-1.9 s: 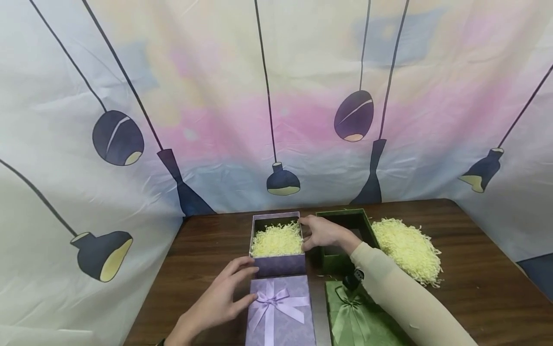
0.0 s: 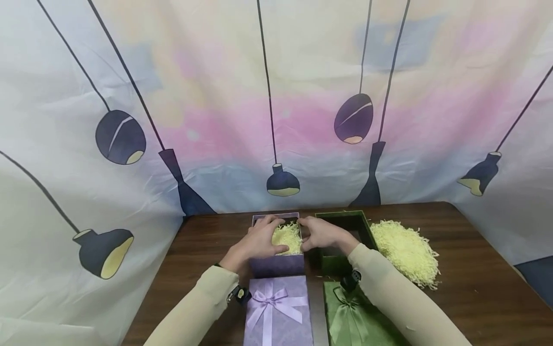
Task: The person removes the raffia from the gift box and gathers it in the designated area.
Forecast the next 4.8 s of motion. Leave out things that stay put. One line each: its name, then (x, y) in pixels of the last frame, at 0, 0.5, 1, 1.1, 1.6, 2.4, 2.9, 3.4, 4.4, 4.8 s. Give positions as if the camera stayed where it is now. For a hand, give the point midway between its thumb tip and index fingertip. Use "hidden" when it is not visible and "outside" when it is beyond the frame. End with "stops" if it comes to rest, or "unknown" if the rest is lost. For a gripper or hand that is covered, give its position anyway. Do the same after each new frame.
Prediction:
left hand: (281, 235) (284, 240) (286, 241) (286, 242) (287, 244) (286, 243) (284, 246) stops

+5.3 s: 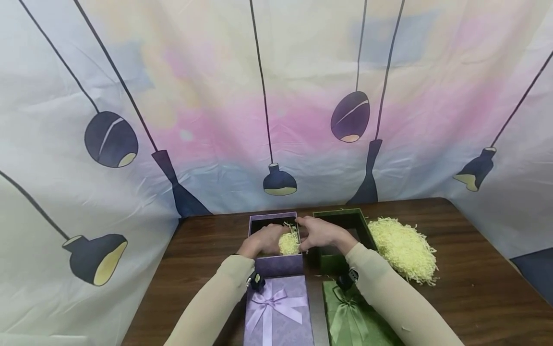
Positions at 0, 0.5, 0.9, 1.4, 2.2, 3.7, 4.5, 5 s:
bunch of yellow raffia: (287, 243) (283, 239) (281, 236) (280, 232) (278, 229) (246, 214) (226, 225) (223, 234)
left hand: (280, 247) (277, 236) (275, 231) (273, 228) (272, 223) (238, 207) (221, 216) (217, 226)

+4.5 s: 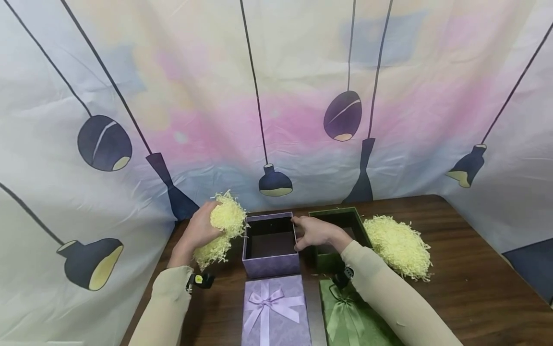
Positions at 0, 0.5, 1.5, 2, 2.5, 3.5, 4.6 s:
bunch of yellow raffia: (222, 227) (220, 236) (221, 249) (222, 252) (223, 255) (224, 257) hidden
left hand: (217, 217) (213, 227) (214, 241) (217, 244) (219, 247) (221, 249) unknown

